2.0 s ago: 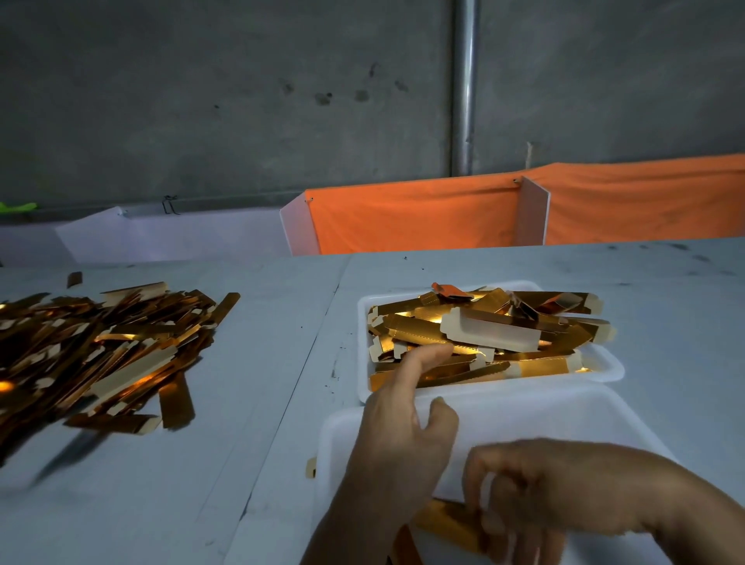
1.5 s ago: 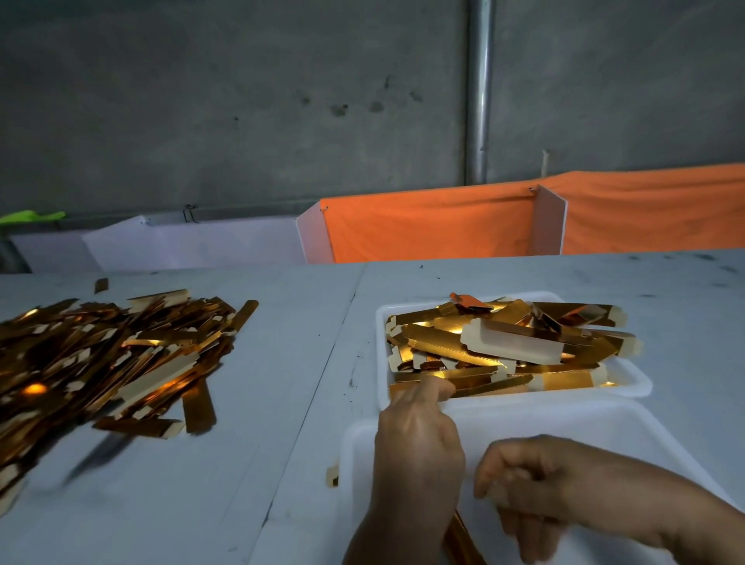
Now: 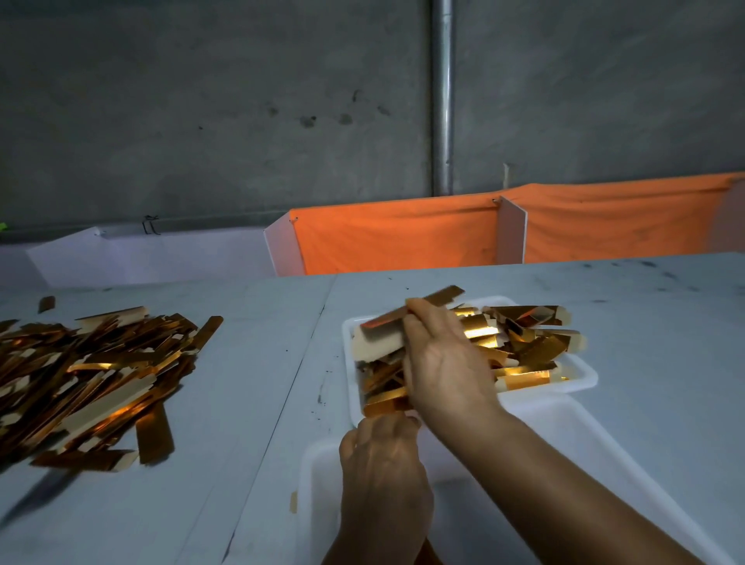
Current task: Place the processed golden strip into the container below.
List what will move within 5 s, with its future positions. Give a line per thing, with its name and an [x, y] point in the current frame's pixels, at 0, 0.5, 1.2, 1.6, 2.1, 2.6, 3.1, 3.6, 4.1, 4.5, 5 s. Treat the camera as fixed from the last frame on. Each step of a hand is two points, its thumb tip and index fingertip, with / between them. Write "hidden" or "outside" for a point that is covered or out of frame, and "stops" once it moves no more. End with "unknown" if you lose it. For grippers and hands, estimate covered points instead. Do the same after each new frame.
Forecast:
golden strip with white backing: [407, 323] [412, 268] [411, 348] [405, 373] [436, 380] [457, 405] [450, 417] [454, 425] [472, 453] [478, 448] [447, 402]
left hand: [424, 518]/[426, 456] [409, 421]/[416, 379] [382, 412]/[388, 383] [433, 395]/[393, 346] [440, 407]/[445, 366] [420, 381]/[457, 392] [437, 399]/[448, 410] [434, 384]/[437, 409] [479, 432]/[460, 434] [464, 408]/[456, 436] [464, 454]/[435, 383]
right hand: [413, 339]/[401, 300] [438, 279]/[407, 268] [436, 356]/[409, 355] [424, 371]/[404, 373] [464, 369]/[452, 392] [453, 393]/[455, 363] [455, 392]/[453, 375] [444, 383]/[437, 386] [436, 383]/[435, 385] [445, 372]/[443, 384] [447, 366]/[461, 344]

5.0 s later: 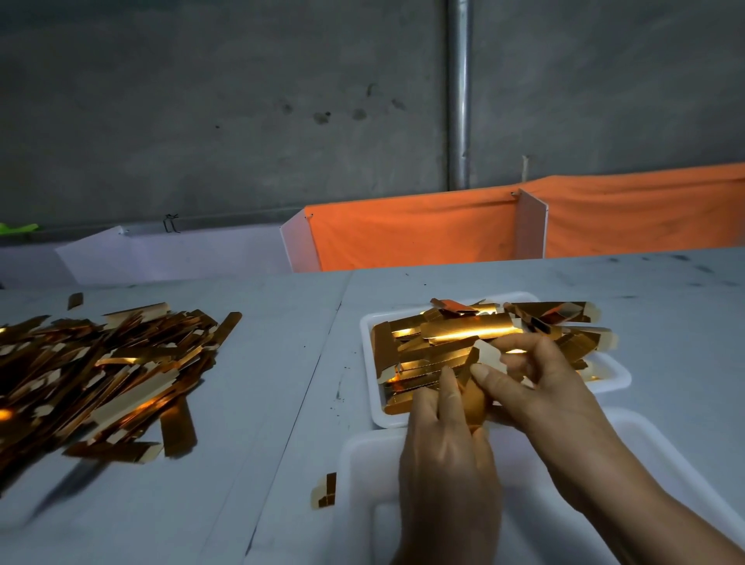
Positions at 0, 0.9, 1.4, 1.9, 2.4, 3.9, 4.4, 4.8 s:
golden strip with white backing: [473, 402] [477, 408] [482, 410] [487, 403] [483, 407] [495, 413] [486, 413] [475, 427]
left hand: [489, 455]/[458, 382] [504, 454]/[472, 392] [499, 455]/[475, 399] [494, 468]/[474, 401] [494, 440]/[483, 383] [492, 407]/[488, 347] [519, 418]/[508, 375] [526, 428]/[501, 380]
right hand: [472, 364]/[486, 342] [476, 391]/[481, 381] [502, 404]/[491, 394] [500, 394]/[491, 403] [497, 408]/[470, 403] [505, 390]/[502, 397] [518, 389]/[504, 384] [523, 402]/[511, 394]

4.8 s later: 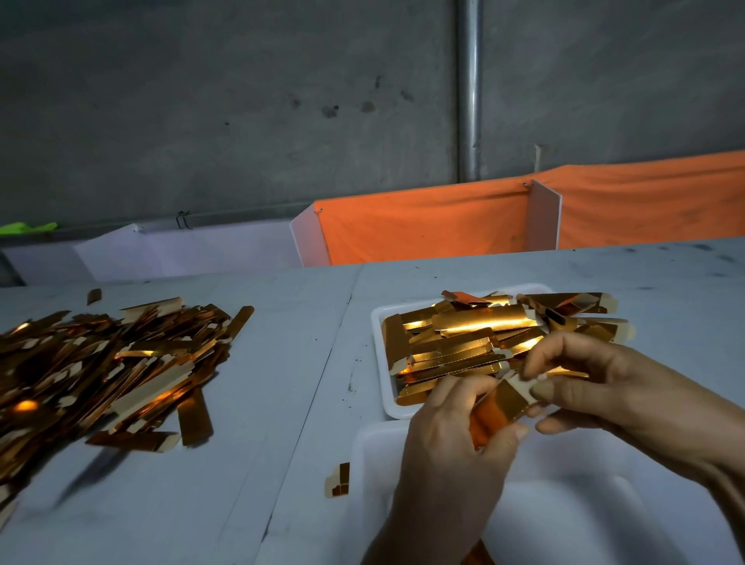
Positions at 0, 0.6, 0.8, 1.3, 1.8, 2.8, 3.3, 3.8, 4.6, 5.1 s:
left hand: [541, 418]/[515, 370] [532, 420]/[520, 387] [530, 422]/[519, 384] [526, 427]/[506, 368] [533, 430]/[520, 375] [525, 427]/[509, 370] [526, 429]/[511, 371] [526, 430]/[510, 381] [526, 439]/[512, 401] [530, 444]/[518, 398]
right hand: [537, 392]/[525, 384] [531, 413]/[516, 398] [537, 417]/[509, 376] [518, 405]/[519, 402] [515, 399]/[513, 393] [515, 387]/[503, 394] [518, 410]/[505, 393] [513, 405]/[509, 393] [513, 401]/[508, 398] [526, 407]/[511, 399]

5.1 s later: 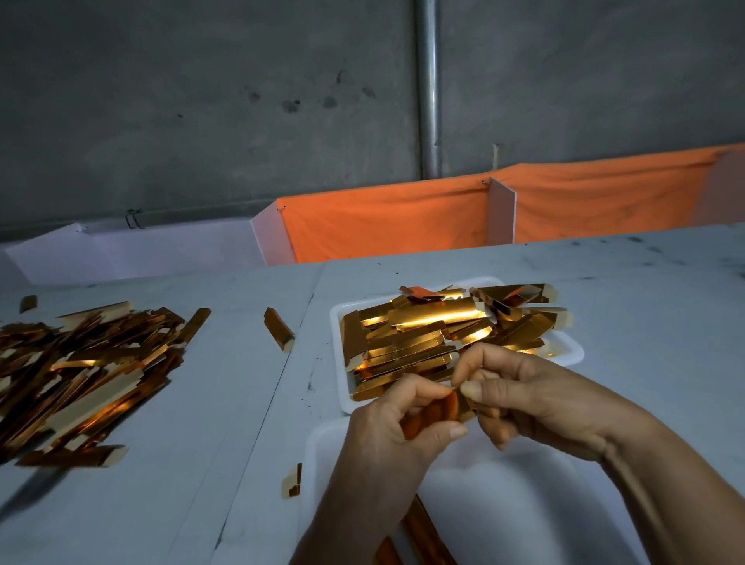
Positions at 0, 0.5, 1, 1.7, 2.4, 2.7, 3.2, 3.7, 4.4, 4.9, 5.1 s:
golden strip with white backing: [434, 415] [461, 422] [493, 432] [419, 405] [494, 401] [479, 421] [469, 420] [462, 420] [461, 426] [464, 434] [464, 433]
left hand: [470, 430]/[460, 387] [477, 441]/[469, 409] [522, 438]/[518, 392] [425, 386]/[399, 356] [499, 410]/[507, 387] [524, 435]/[499, 382] [501, 428]/[484, 373] [499, 434]/[476, 390] [500, 442]/[486, 400] stops
right hand: [465, 394]/[454, 387] [468, 400]/[461, 401] [501, 401]/[498, 407] [431, 479]/[441, 436] [513, 375]/[491, 390] [502, 386]/[507, 412] [502, 397]/[489, 392] [499, 412]/[492, 403] [504, 404]/[484, 399] [499, 429]/[489, 415] [507, 432]/[491, 415]

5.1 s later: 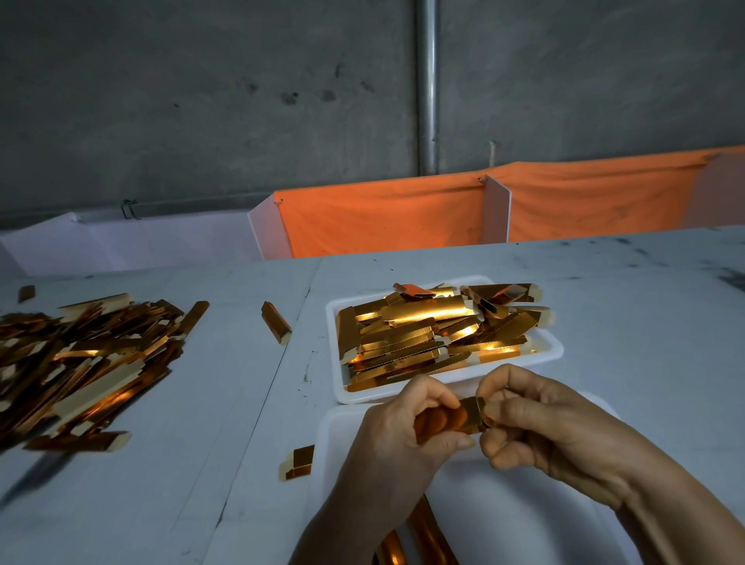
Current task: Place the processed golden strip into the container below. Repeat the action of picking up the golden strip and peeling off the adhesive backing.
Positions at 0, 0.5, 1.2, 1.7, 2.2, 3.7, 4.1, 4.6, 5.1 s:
golden strip with white backing: [443, 419] [445, 419] [441, 421] [443, 425] [453, 465] [421, 519] [421, 519] [421, 519] hidden
golden strip with white tabs: hidden hidden hidden hidden hidden [450, 350] [462, 386] [474, 391] [482, 400]
left hand: [480, 433]/[468, 396] [477, 433]/[465, 405] [478, 437]/[470, 402] [479, 443]/[468, 407] [481, 427]/[466, 409] [422, 367]/[409, 335] [438, 386]/[458, 363] [435, 380]/[441, 354] [509, 422]/[479, 377]
right hand: [483, 420]/[471, 405] [475, 406]/[469, 404] [465, 402]/[460, 399] [471, 402]/[456, 407] [472, 448]/[470, 445] [510, 370]/[496, 370] [521, 389]/[504, 388] [541, 380]/[518, 379] [543, 378]/[511, 371]

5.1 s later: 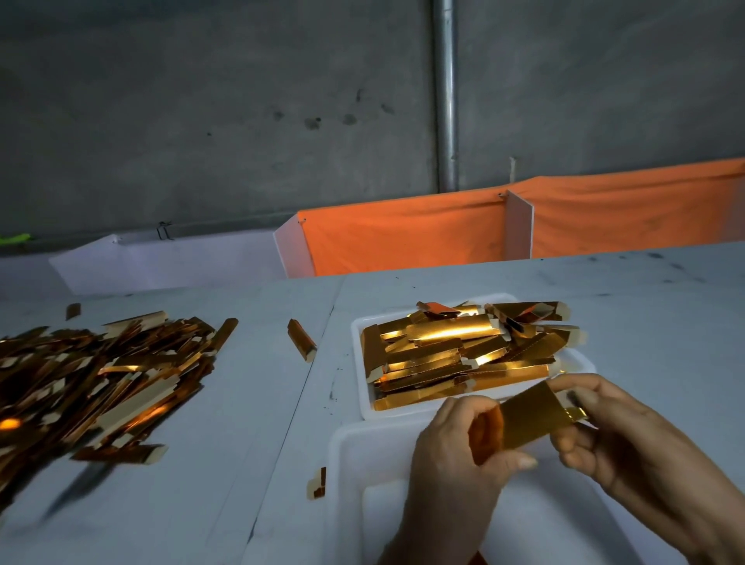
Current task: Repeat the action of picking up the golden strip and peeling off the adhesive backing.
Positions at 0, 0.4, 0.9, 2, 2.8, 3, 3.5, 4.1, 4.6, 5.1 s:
golden strip with white tabs: [512, 422] [509, 422] [511, 413] [536, 407] [524, 408] [523, 408] [523, 410] [514, 415] stops
left hand: [541, 446]/[509, 398] [536, 444]/[505, 403] [535, 439]/[495, 380] [548, 438]/[546, 416] [536, 411]/[525, 361] [537, 415]/[518, 361] [525, 411]/[524, 377] [506, 411]/[502, 382] [502, 406]/[510, 380] [490, 401]/[500, 376]
right hand: [575, 400]/[542, 392] [557, 404]/[531, 398] [560, 384]/[526, 372] [556, 418]/[526, 363] [551, 422]/[523, 366] [547, 422]/[515, 373] [536, 422]/[519, 358] [532, 404]/[537, 388] [526, 401]/[510, 388] [519, 410]/[525, 387]

